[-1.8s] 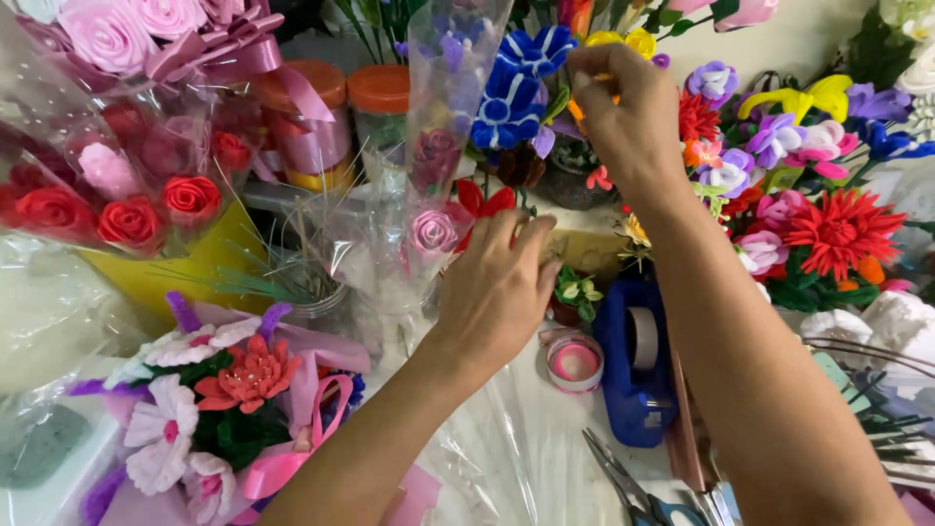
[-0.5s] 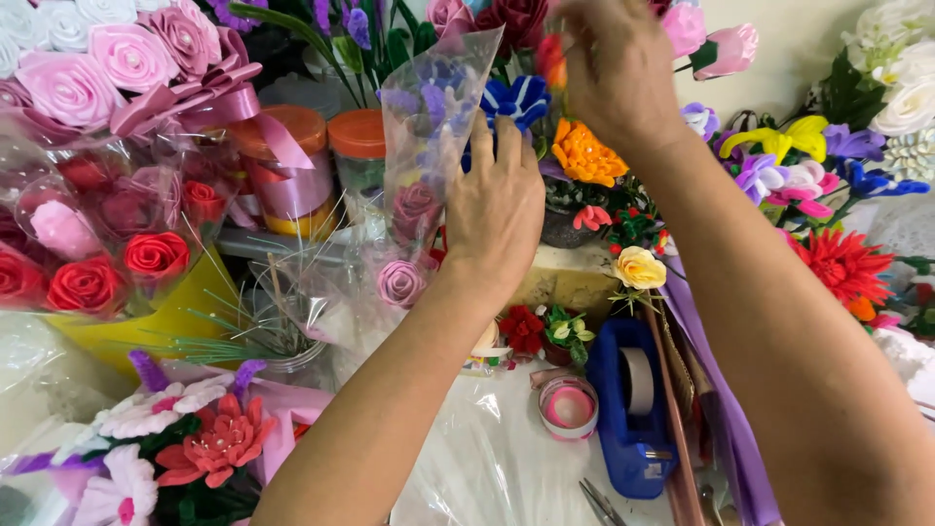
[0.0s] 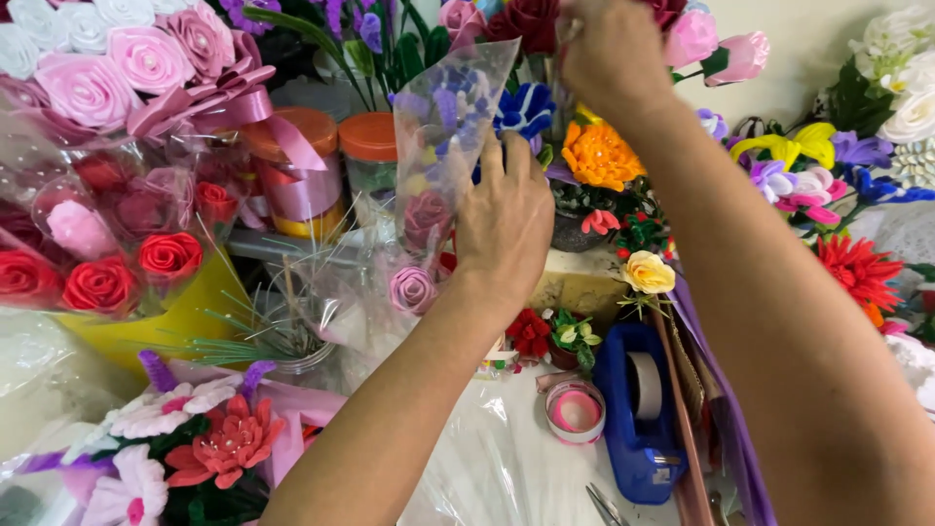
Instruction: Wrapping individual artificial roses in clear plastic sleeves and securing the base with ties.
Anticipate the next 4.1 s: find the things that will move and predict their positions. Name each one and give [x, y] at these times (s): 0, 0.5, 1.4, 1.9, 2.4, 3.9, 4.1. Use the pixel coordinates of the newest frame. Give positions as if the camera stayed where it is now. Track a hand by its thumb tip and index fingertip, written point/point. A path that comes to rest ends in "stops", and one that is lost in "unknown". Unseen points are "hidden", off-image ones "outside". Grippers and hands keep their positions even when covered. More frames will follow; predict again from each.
pink artificial rose: [462, 20] [462, 20] [452, 24] hidden hidden [473, 407] [473, 407]
left hand: [517, 196]/[520, 165] [516, 201]/[516, 176] [516, 213]/[518, 183] [515, 193]/[506, 171] [522, 187]/[510, 166] [521, 230]/[515, 192] [513, 217]/[513, 201]
right hand: [584, 31]/[569, 40] [512, 11]/outside [468, 83]/[456, 56] unknown

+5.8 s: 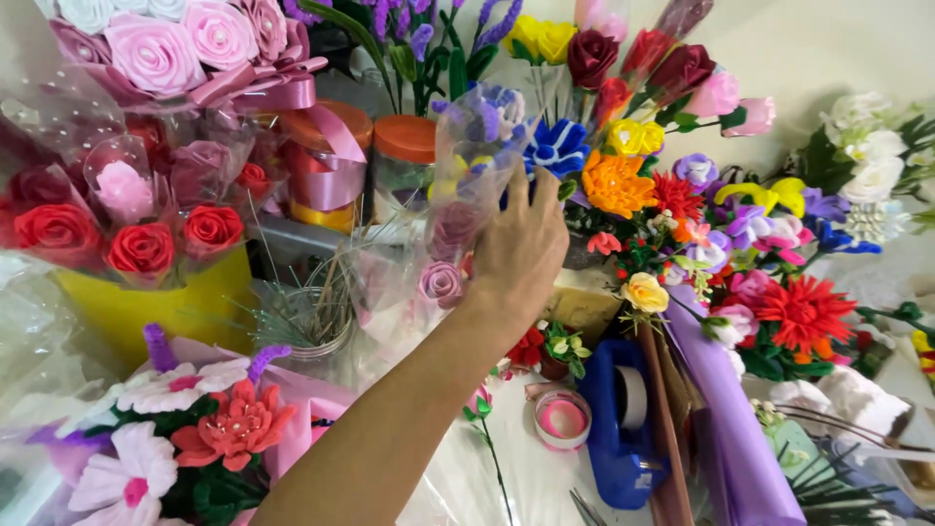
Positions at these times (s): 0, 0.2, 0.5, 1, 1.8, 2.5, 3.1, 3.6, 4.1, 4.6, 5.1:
left hand: [548, 206]/[540, 187] [549, 209]/[541, 191] [557, 212]/[546, 193] [551, 219]/[546, 196] [531, 249]/[539, 219] [534, 247]/[542, 216] [539, 240]/[551, 192] [548, 238]/[558, 198] stops

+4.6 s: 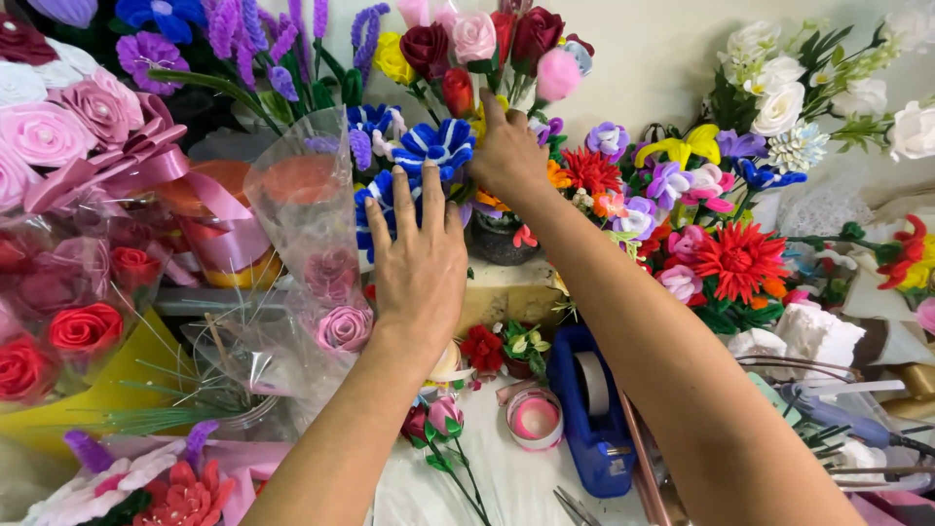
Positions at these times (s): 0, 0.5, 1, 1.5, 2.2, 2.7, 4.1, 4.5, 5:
dark red artificial rose: [416, 424] [416, 424] [416, 424] [416, 424] [416, 424] [416, 424] [473, 378] [474, 377] [460, 389]
light blue artificial rose: hidden hidden hidden hidden hidden [411, 419] [419, 402] [438, 408] hidden
left hand: [452, 235]/[451, 206] [451, 241]/[451, 202] [452, 236]/[452, 201] [465, 247]/[498, 198] outside outside/[462, 504] [478, 492]/[477, 478] [493, 502]/[482, 468] [509, 512]/[496, 477]
right hand: [476, 161]/[487, 87] [540, 140]/[548, 133] [496, 142]/[521, 100] [567, 177]/[572, 150] outside/[656, 464] outside/[496, 498] outside/[529, 524] outside/[532, 519] outside/[518, 522]

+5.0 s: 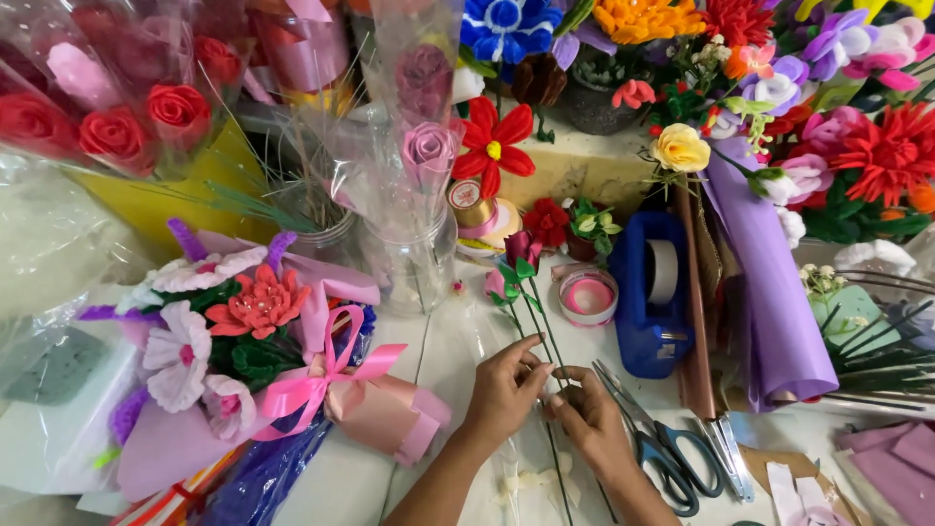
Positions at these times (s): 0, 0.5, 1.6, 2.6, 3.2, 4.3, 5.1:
dark red artificial rose: [520, 250] [555, 236] hidden [674, 304] [588, 339] [552, 364] [537, 367]
clear plastic sleeve: [505, 438] [504, 396] [533, 460] [552, 437] [533, 427] [544, 435] [540, 420]
left hand: [549, 366]/[542, 335] [518, 399]/[472, 356] [533, 499]/[522, 436] [521, 458]/[533, 432] [546, 479]/[537, 440] [556, 465]/[545, 435] [560, 435]/[557, 380]
right hand: [555, 398]/[554, 377] [585, 380]/[587, 361] [709, 325]/[705, 324] [734, 311]/[705, 235] [609, 349]/[594, 321] [584, 351]/[582, 365] [554, 377]/[537, 355]

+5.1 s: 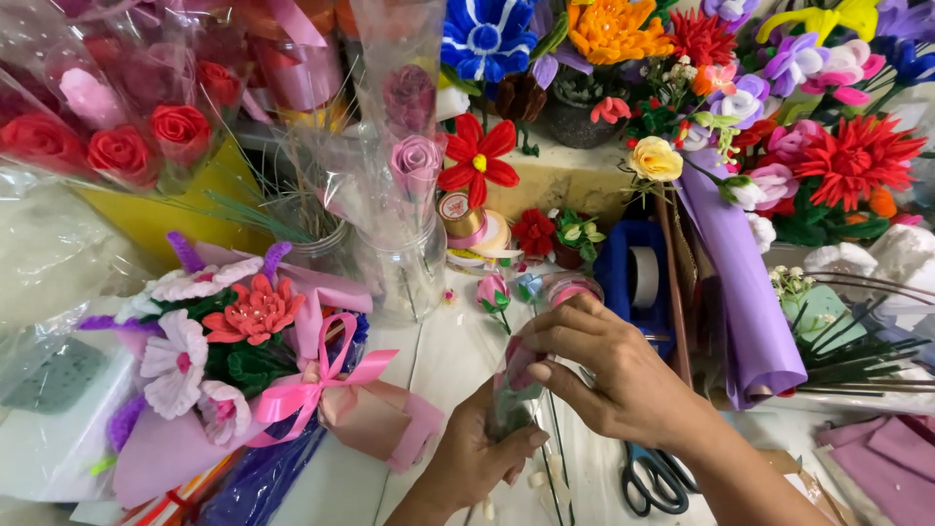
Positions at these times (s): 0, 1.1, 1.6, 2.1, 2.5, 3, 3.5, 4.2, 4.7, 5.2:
dark red artificial rose: [523, 365] [491, 318] [465, 320] [457, 324] [441, 325] [459, 323] [480, 318] [494, 327] stops
clear plastic sleeve: [517, 397] [507, 355] [486, 357] [480, 356] [472, 363] [478, 350] [493, 347] [506, 355] stops
cream ribbon tie: hidden [558, 463] [546, 457] [549, 446] [551, 441] [545, 442] [536, 456] [536, 459] [535, 456] [527, 457]
left hand: [546, 429]/[543, 378] [528, 330]/[517, 324] [498, 322]/[486, 321] [486, 314]/[489, 302] [453, 313]/[456, 305] [545, 398]/[548, 379] [542, 409]/[547, 384] [547, 418]/[550, 390] [547, 417]/[547, 390] [536, 451]/[537, 395]

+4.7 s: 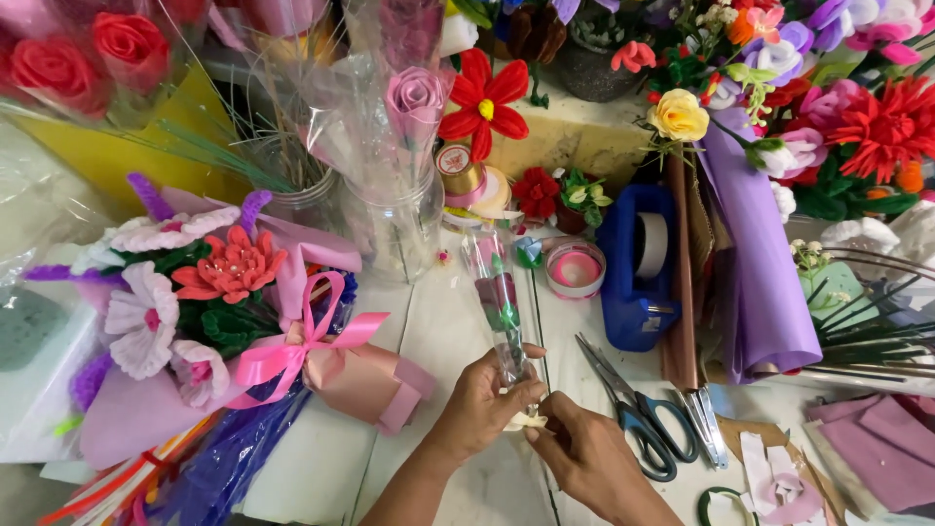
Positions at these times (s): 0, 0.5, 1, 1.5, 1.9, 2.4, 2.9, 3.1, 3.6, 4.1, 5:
dark red artificial rose: [497, 294] [497, 293] [503, 298] [510, 296] [498, 290] [488, 289] [477, 305] [475, 309] [474, 314] [476, 311] [438, 249]
clear plastic sleeve: [504, 321] [505, 323] [508, 329] [515, 327] [504, 323] [497, 322] [491, 339] [489, 342] [488, 345] [490, 343] [446, 287]
cream ribbon tie: [526, 421] [518, 421] [510, 421] [512, 420] [512, 411] [512, 412] [512, 414] [512, 417] [510, 413] [516, 413] [479, 403]
left hand: [544, 384]/[544, 357] [530, 417]/[533, 361] [518, 433]/[529, 364] [525, 432]/[539, 378] [529, 412]/[534, 397] [527, 411]/[529, 395] [519, 408]/[494, 409] [511, 396]/[500, 422] [508, 404]/[487, 426] [512, 394]/[490, 421] [471, 363]/[457, 319]
right hand: [531, 432]/[549, 433] [525, 436]/[542, 432] [528, 422]/[540, 444] [529, 419]/[545, 435] [529, 412]/[543, 429] [522, 410]/[537, 423] [524, 406]/[539, 424] [517, 409]/[534, 426] [521, 412]/[534, 421] [526, 408]/[537, 418] [499, 466]/[491, 489]

